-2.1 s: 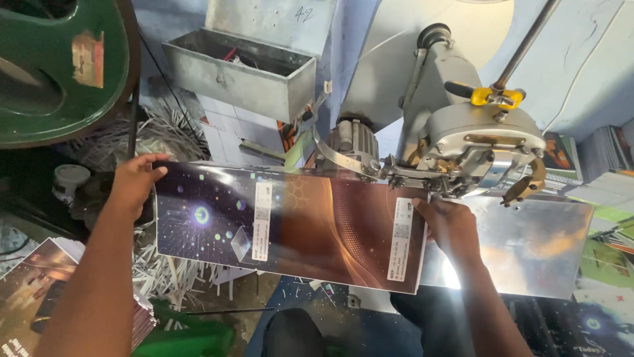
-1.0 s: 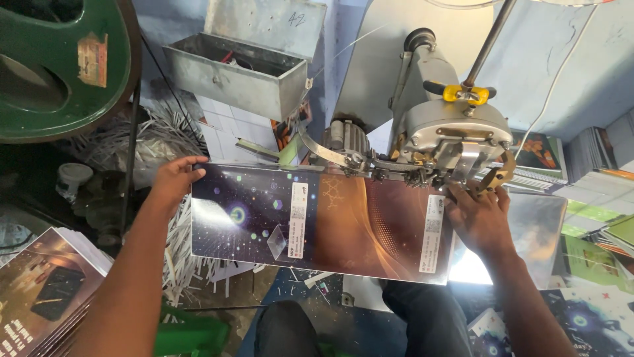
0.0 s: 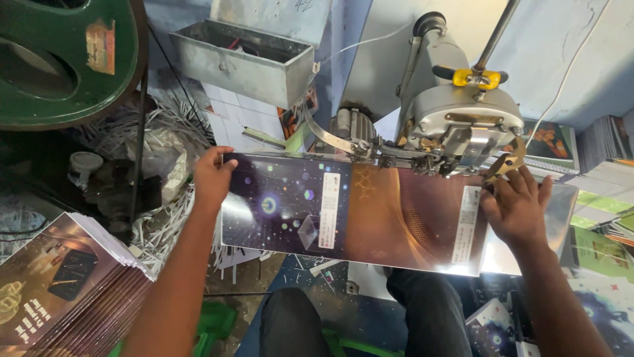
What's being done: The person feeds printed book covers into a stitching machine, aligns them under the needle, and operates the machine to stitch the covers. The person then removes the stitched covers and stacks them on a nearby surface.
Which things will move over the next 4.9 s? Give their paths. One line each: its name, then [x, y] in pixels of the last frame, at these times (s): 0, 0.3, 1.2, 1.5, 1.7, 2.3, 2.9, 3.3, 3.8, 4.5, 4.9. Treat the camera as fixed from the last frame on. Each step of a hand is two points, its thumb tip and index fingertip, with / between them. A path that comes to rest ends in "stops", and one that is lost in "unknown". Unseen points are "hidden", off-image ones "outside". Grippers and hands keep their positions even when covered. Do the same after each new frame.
long glossy blue and brown booklet: [351, 211] [364, 213] [391, 220] [407, 221] [408, 222] [435, 227] [459, 228] [462, 228] [491, 230] [507, 233] [531, 238]
left hand: [235, 164]/[231, 152] [248, 165]/[244, 152] [271, 169]/[267, 156] [285, 172]/[280, 157] [286, 173]/[282, 158] [311, 180]/[307, 170] [332, 194]/[331, 173] [336, 194]/[335, 173] [363, 196]/[365, 178] [381, 196]/[383, 179] [392, 205]/[402, 184]
right hand: [485, 198]/[489, 177] [502, 198]/[507, 176] [530, 201]/[532, 180] [547, 202]/[548, 181] [551, 202]/[551, 183] [486, 196]/[491, 184] [509, 195]/[517, 177] [503, 193]/[512, 179] [479, 200]/[484, 177] [494, 199]/[503, 179] [447, 201]/[451, 180]

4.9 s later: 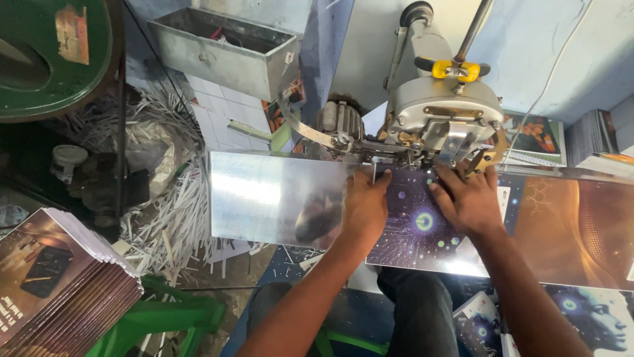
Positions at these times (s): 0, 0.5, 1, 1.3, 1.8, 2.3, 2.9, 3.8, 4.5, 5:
long glossy blue and brown booklet: [518, 226] [544, 229] [552, 230] [553, 229] [587, 233] outside outside outside stops
left hand: [379, 194]/[390, 173] [397, 199]/[406, 181] [402, 198]/[410, 181] [401, 200]/[412, 182] [404, 208]/[413, 181] [405, 211]/[414, 184] [407, 213]/[414, 185] [403, 212]/[409, 185] [400, 215]/[406, 186] [377, 211]/[383, 189]
right hand: [436, 189]/[440, 169] [455, 190]/[462, 168] [460, 189]/[467, 168] [493, 211]/[492, 169] [569, 228]/[558, 176] outside outside outside [632, 256]/outside [478, 226]/[483, 197]

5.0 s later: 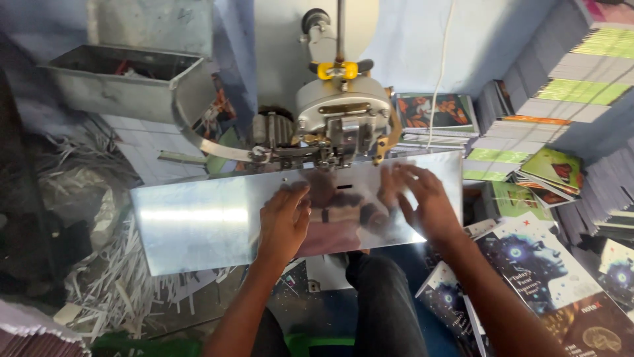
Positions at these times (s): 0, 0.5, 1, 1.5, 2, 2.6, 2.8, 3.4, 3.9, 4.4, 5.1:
left hand: [306, 208]/[307, 186] [240, 228]/[234, 213] [131, 273]/[118, 261] [57, 337]/outside [23, 350]/[2, 330] outside/[49, 338] outside/[65, 333] [75, 343]/[78, 322] [65, 302]/[38, 289] [43, 304]/[13, 303] outside
right hand: [398, 200]/[396, 173] [288, 211]/[272, 189] [206, 205]/[196, 172] [197, 200]/[191, 167] [198, 200]/[190, 166] [166, 236]/[161, 204] [118, 301]/[123, 272] [118, 305]/[121, 299] [135, 295]/[130, 292] [128, 300]/[135, 270] [130, 274]/[127, 274]

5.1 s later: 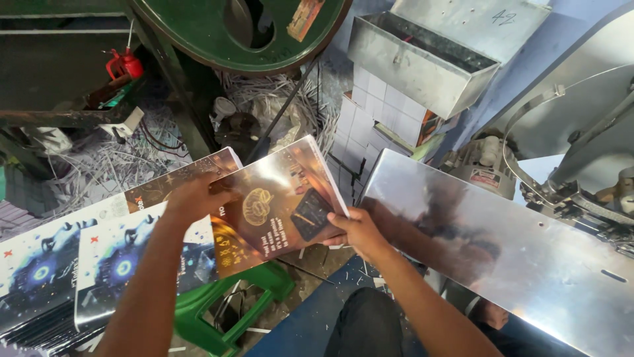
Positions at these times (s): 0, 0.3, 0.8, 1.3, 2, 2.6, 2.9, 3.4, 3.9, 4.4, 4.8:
long glossy blue and brown booklet: [212, 238] [222, 225] [237, 225] [241, 205] [241, 186] [224, 177] [219, 174] [265, 143] [338, 166] [377, 187] [421, 209]
left hand: [234, 198]/[221, 185] [190, 205]/[161, 192] [125, 207]/[113, 212] [81, 255]/[98, 250] [86, 227]/[79, 210] [61, 169]/[59, 157] [42, 130]/[50, 118] [120, 68]/[112, 55] [237, 87]/[240, 76] [279, 113]/[282, 101] [312, 126]/[317, 117]
right hand: [332, 215]/[325, 212] [346, 206]/[338, 204] [360, 201]/[352, 196] [363, 193]/[357, 192] [365, 180]/[355, 186] [371, 176]/[364, 179] [372, 187]/[361, 186] [427, 181]/[416, 175] [475, 201]/[474, 220] [519, 221]/[518, 242] [574, 245]/[566, 263]

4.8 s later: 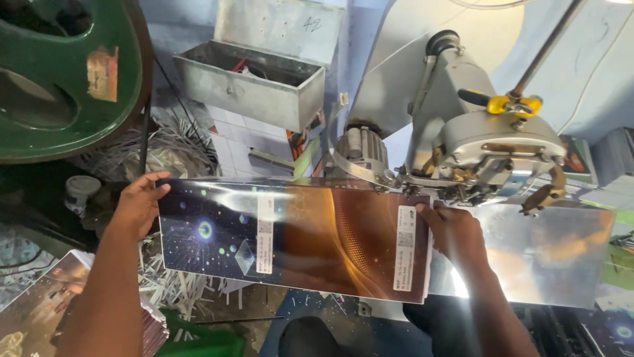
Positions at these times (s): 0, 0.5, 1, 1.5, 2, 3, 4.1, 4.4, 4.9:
long glossy blue and brown booklet: [286, 236] [314, 241] [335, 242] [342, 241] [346, 242] [347, 244] [396, 247] [403, 249] [422, 251]
left hand: [168, 187]/[170, 175] [194, 192]/[196, 178] [214, 191]/[217, 180] [222, 189]/[224, 177] [224, 192]/[227, 179] [225, 192]/[227, 179] [272, 200]/[271, 184] [279, 203]/[277, 187] [295, 203]/[294, 187]
right hand: [421, 207]/[425, 222] [455, 212]/[456, 227] [477, 218]/[498, 226] [488, 220]/[488, 197] [491, 222]/[489, 197] [496, 224]/[491, 198] [541, 222]/[539, 199] [551, 223]/[548, 201] [568, 225]/[566, 204]

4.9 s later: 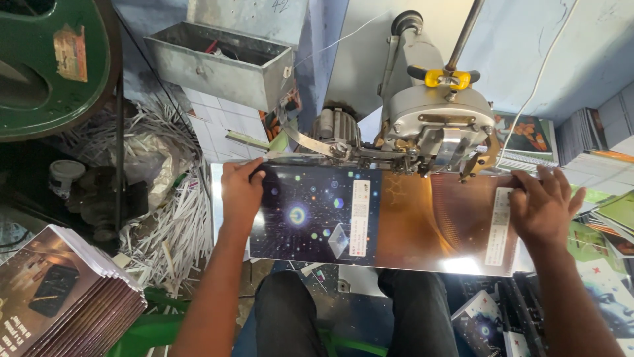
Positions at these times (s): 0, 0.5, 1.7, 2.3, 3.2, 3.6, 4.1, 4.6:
long glossy blue and brown booklet: [380, 218] [397, 218] [438, 221] [451, 225] [485, 228] [499, 230] [526, 232] [533, 232]
left hand: [262, 174]/[261, 159] [279, 173]/[277, 158] [315, 192]/[313, 175] [329, 198]/[332, 178] [357, 202]/[362, 184] [366, 203]/[375, 182] [388, 209]/[395, 188] [392, 214]/[399, 191]
right hand: [517, 194]/[517, 174] [533, 193]/[535, 178] [454, 191]/[463, 182] [432, 194]/[434, 172] [462, 197]/[458, 174] [445, 197]/[447, 175] [435, 201]/[443, 175] [443, 202]/[451, 173]

